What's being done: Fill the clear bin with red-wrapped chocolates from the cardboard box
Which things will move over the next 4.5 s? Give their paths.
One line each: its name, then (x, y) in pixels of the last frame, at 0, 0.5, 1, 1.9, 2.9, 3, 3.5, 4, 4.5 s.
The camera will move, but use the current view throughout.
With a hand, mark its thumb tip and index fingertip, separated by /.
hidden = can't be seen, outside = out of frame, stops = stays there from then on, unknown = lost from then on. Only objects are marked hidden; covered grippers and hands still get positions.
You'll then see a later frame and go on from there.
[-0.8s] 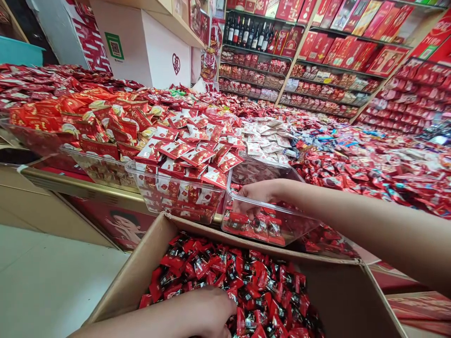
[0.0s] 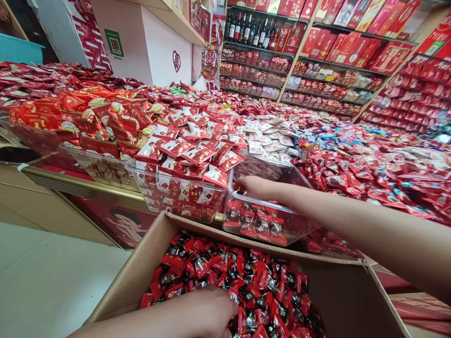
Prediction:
red and black wrapped chocolate: hidden hidden hidden hidden (243, 285) (249, 280) (262, 275) (265, 279) (308, 212)
right hand: (239, 201)/(235, 193) (241, 209)/(232, 186) (241, 209)/(236, 198) (247, 189)/(245, 189) (253, 296)/(250, 283) (258, 288)/(255, 276) (271, 279)/(264, 266) (270, 289)/(268, 269) (323, 218)/(315, 200)

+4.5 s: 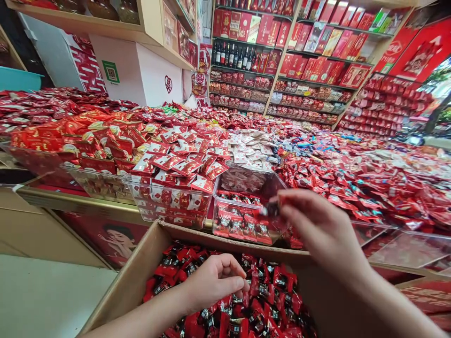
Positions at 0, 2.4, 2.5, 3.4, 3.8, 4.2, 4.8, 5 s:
red and black wrapped chocolate: hidden hidden hidden (238, 300) (239, 260) (239, 229) (240, 195) (247, 187)

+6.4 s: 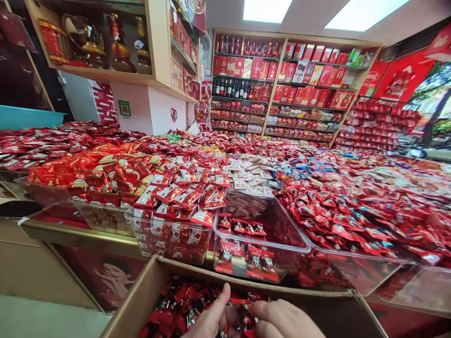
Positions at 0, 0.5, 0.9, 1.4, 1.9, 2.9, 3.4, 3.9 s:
left hand: (228, 283)/outside (231, 283)/outside (233, 288)/outside (240, 297)/outside (244, 298)/outside (243, 301)/outside (241, 299)/outside (244, 302)/outside

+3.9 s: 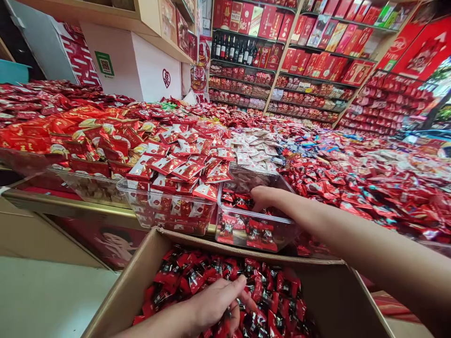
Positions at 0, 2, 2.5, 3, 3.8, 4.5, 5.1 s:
red and black wrapped chocolate: hidden hidden hidden hidden hidden (240, 284) (245, 276)
left hand: (244, 271)/(259, 314) (246, 273)/(256, 314) (246, 272)/(257, 312) (245, 275)/(259, 317) (247, 275)/(258, 315) (236, 260)/(241, 269) (237, 265)/(242, 268)

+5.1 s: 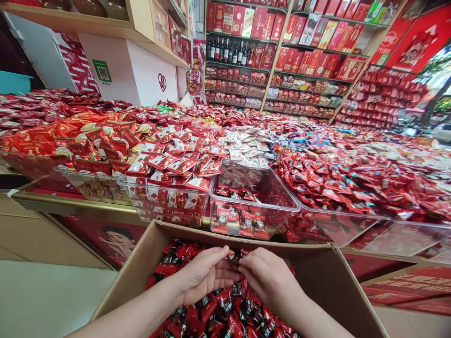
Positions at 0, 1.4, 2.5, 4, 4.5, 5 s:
red and black wrapped chocolate: (236, 260) (236, 278) hidden hidden hidden hidden
left hand: (229, 251)/(234, 254) (240, 267)/(231, 269) (245, 294)/(245, 290) (242, 323)/(248, 306) unknown
right hand: (245, 272)/(239, 270) (244, 288)/(239, 273) (259, 196)/(260, 195) (248, 208)/(251, 202) (250, 258)/(258, 258) outside/(260, 337)

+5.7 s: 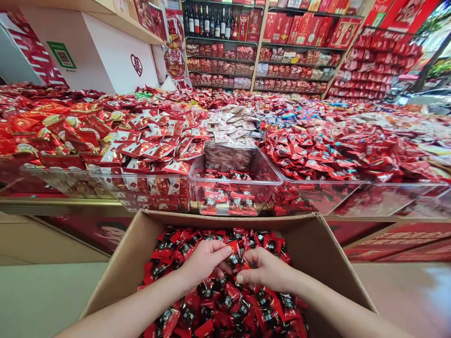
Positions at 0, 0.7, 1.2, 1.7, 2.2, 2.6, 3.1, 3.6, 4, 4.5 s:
red and black wrapped chocolate: (235, 255) (248, 174) (224, 177) hidden hidden hidden hidden hidden hidden hidden
left hand: (234, 248)/(234, 258) (219, 234)/(224, 247) (223, 247)/(222, 260) (222, 256)/(225, 259) (211, 264)/(213, 260) (209, 283)/(212, 272) (211, 275)/(213, 275) (227, 243)/(227, 235) (228, 247)/(228, 248) (224, 235)/(228, 240)
right hand: (238, 281)/(248, 278) (251, 182)/(249, 175) (226, 190)/(225, 187) (225, 195)/(224, 195) (231, 192)/(228, 195) (231, 180)/(226, 182) (230, 306)/(226, 282) (237, 238)/(231, 249) (234, 246)/(230, 247) (235, 244)/(234, 241)

